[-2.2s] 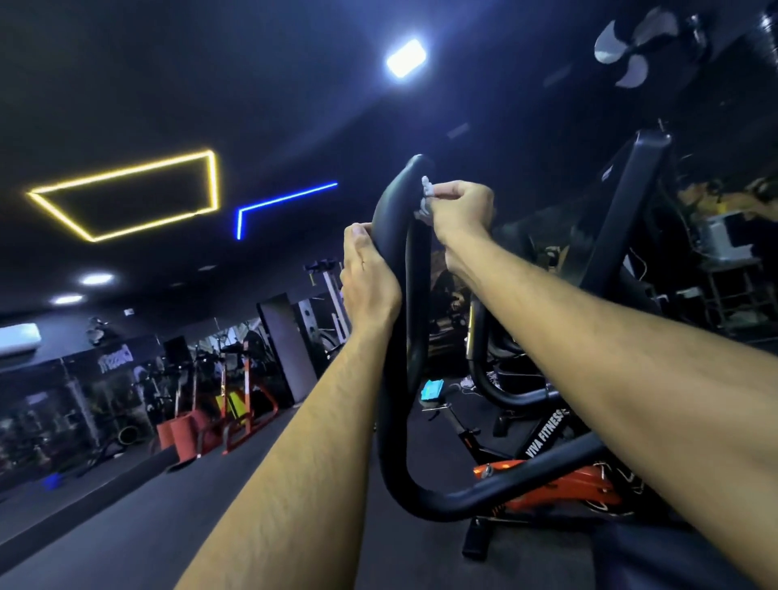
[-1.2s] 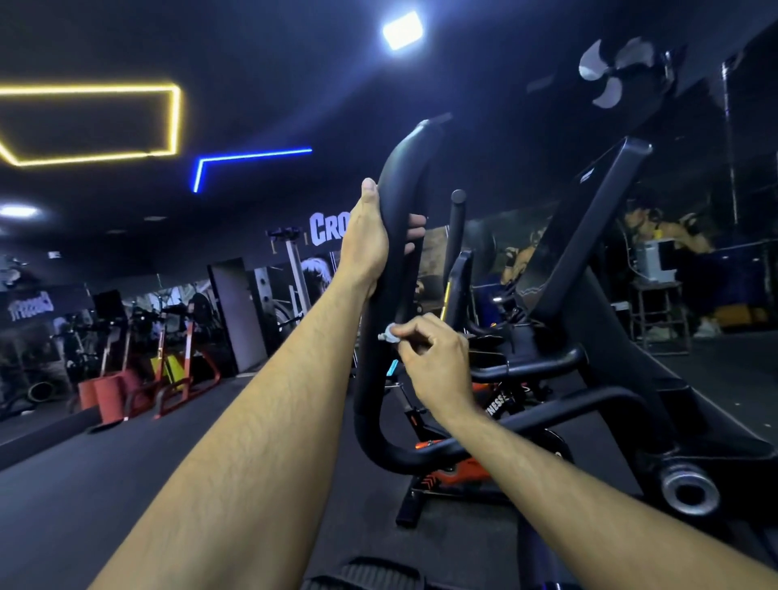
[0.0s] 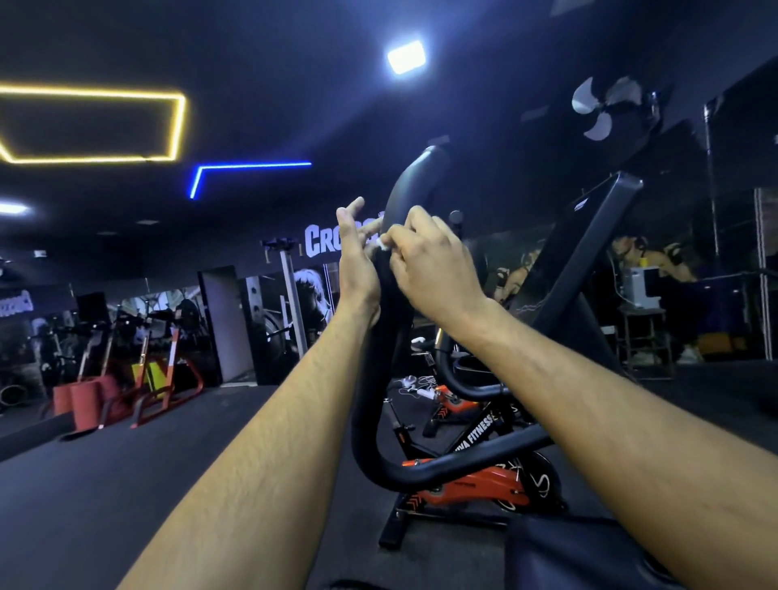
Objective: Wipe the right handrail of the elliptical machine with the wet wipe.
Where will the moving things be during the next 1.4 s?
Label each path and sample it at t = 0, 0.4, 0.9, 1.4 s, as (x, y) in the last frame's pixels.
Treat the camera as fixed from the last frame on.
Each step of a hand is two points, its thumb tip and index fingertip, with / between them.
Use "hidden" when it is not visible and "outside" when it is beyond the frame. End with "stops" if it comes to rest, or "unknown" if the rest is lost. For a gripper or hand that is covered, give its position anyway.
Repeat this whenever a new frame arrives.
small white wet wipe: (384, 242) (371, 327) (359, 406) (386, 416)
left hand: (345, 214)/(370, 206) (326, 335)/(354, 330) (340, 385)/(370, 387) (336, 390)/(357, 383)
right hand: (401, 251)/(398, 249) (387, 334)/(380, 329) (375, 417)/(366, 410) (387, 419)/(385, 417)

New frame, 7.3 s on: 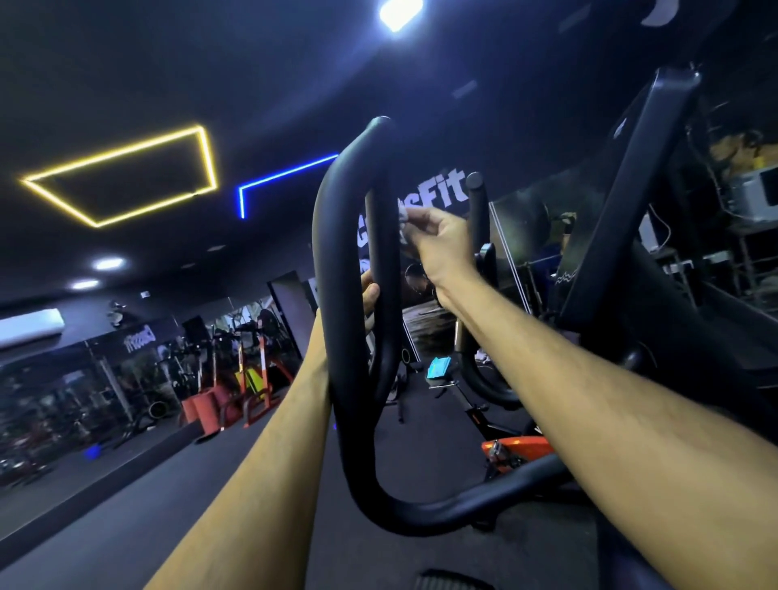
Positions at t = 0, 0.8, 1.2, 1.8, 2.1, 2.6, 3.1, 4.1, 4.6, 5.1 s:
small white wet wipe: (402, 220) (398, 382) (403, 270) (393, 327) (389, 351) (372, 371) (379, 227) (412, 439) (377, 469) (378, 461)
right hand: (398, 231)/(395, 221) (396, 395)/(389, 380) (417, 270)/(405, 262) (380, 371)/(372, 371) (393, 350)/(386, 347) (374, 370)/(373, 375) (392, 232)/(384, 231) (405, 423)/(413, 433) (370, 449)/(371, 459) (383, 448)/(387, 450)

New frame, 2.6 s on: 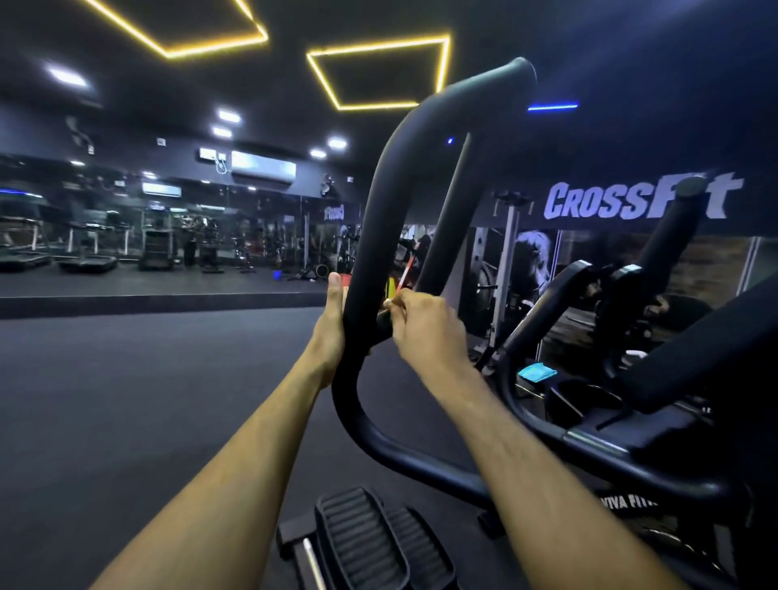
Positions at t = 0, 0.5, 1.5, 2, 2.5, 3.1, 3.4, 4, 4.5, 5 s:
small white wet wipe: (390, 305) (445, 178) (392, 378) (358, 382) (354, 373) (346, 332) (333, 370) (347, 381) (373, 380) (373, 382)
left hand: (335, 273)/(383, 312) (337, 273)/(388, 306) (325, 304)/(370, 312) (322, 365)/(358, 378) (340, 381)/(354, 387) (345, 380)/(364, 398) (346, 370)/(370, 383) (353, 379)/(362, 395) (353, 380)/(361, 395) (333, 390)/(345, 393)
right hand: (390, 305)/(391, 310) (453, 187)/(451, 184) (394, 363)/(396, 376) (364, 365)/(357, 371) (364, 367)/(365, 370) (367, 341)/(363, 335) (345, 376)/(341, 367) (369, 382)/(360, 373) (375, 387)/(374, 374) (374, 388)/(377, 374)

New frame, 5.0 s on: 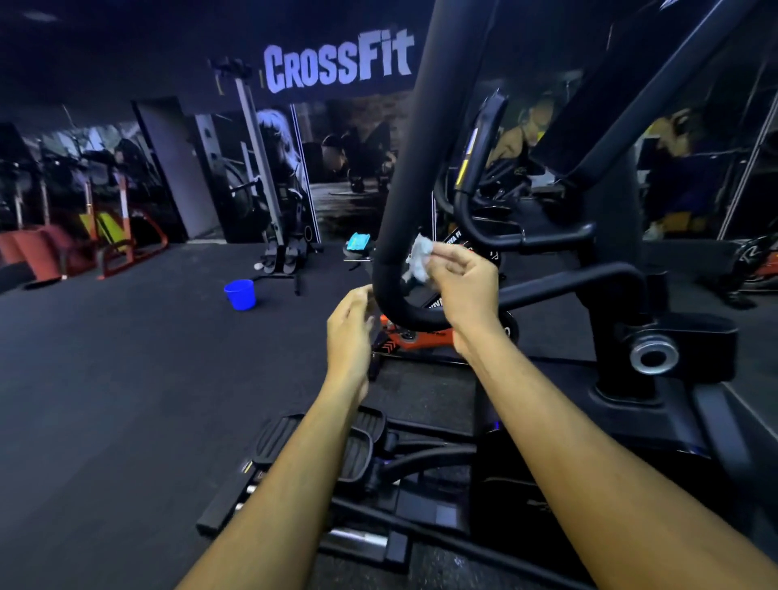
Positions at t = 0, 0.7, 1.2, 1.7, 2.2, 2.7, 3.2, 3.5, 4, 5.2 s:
small white wet wipe: (419, 258) (407, 271) (383, 265) (375, 312) (378, 270) (376, 280) (433, 334) (402, 286) (408, 268) (460, 308)
left hand: (363, 295)/(385, 288) (370, 318)/(371, 276) (367, 315)/(367, 277) (372, 319)/(367, 299) (368, 294)/(373, 287) (389, 245)/(381, 212) (388, 248)/(379, 220) (388, 248)/(377, 221) (390, 245)/(385, 215) (415, 226)/(396, 197)
right hand: (424, 263)/(420, 248) (402, 280)/(395, 251) (397, 267)/(402, 277) (387, 312)/(394, 316) (374, 271)/(395, 274) (383, 277)/(394, 286) (437, 336)/(446, 337) (410, 279)/(407, 267) (396, 261)/(380, 249) (464, 308)/(455, 300)

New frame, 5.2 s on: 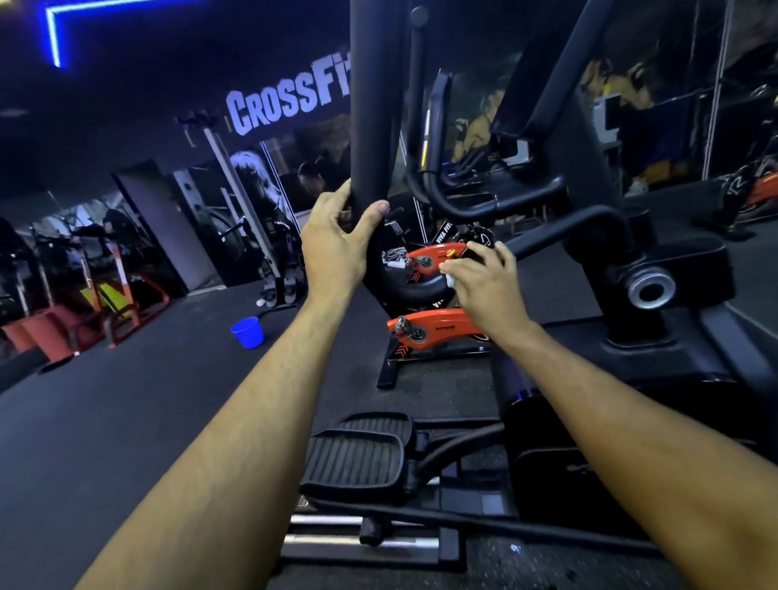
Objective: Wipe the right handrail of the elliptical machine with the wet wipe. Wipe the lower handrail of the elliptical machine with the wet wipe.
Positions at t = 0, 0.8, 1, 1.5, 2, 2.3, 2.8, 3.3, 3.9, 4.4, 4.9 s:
small white wet wipe: (449, 279) (391, 269) (409, 261) (415, 287) (421, 310) (424, 325) (441, 277) (444, 286) (456, 297) (392, 311) (404, 314)
left hand: (383, 202)/(362, 181) (364, 217)/(353, 195) (328, 282)/(326, 267) (341, 319)/(345, 302) (318, 324)/(327, 306) (354, 272)/(330, 242) (389, 192)/(359, 180) stops
right hand: (452, 277)/(442, 273) (400, 276)/(401, 289) (400, 257)/(400, 259) (354, 253)/(373, 252) (428, 318)/(428, 321) (432, 324)/(415, 323) (447, 274)/(437, 277) (454, 282)/(448, 268) (443, 302)/(452, 280) (397, 325)/(398, 301) (398, 305)/(405, 285)

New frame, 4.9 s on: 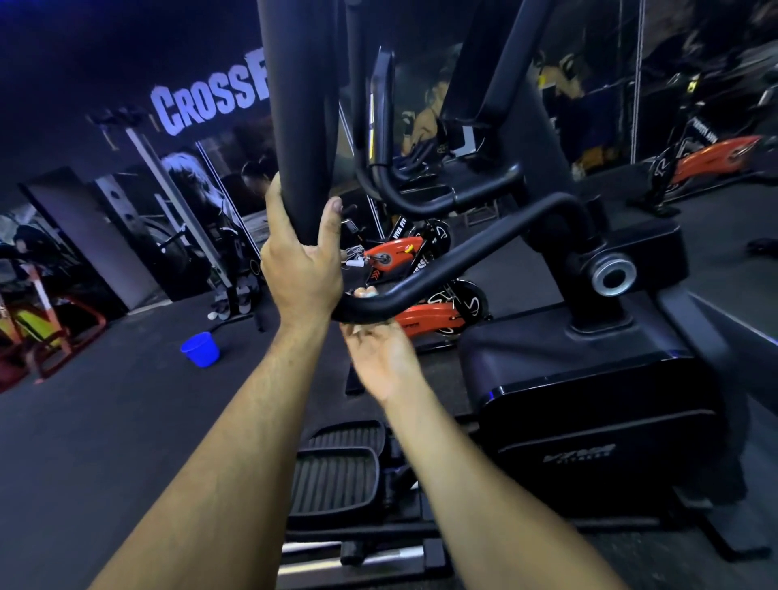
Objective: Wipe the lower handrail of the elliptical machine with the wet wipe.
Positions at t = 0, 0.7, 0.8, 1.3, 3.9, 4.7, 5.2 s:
small white wet wipe: (362, 330) (383, 333) (424, 285) hidden hidden (431, 278) (471, 253)
left hand: (327, 192)/(283, 174) (331, 205)/(274, 168) (333, 226)/(267, 187) (404, 306)/(404, 242) (404, 368)/(377, 318) (415, 273)/(417, 264) (417, 248)/(404, 273)
right hand: (355, 319)/(360, 296) (387, 332)/(382, 309) (437, 296)/(424, 269) (417, 288)/(406, 265) (363, 279)/(380, 306) (431, 281)/(433, 266) (470, 262)/(459, 244)

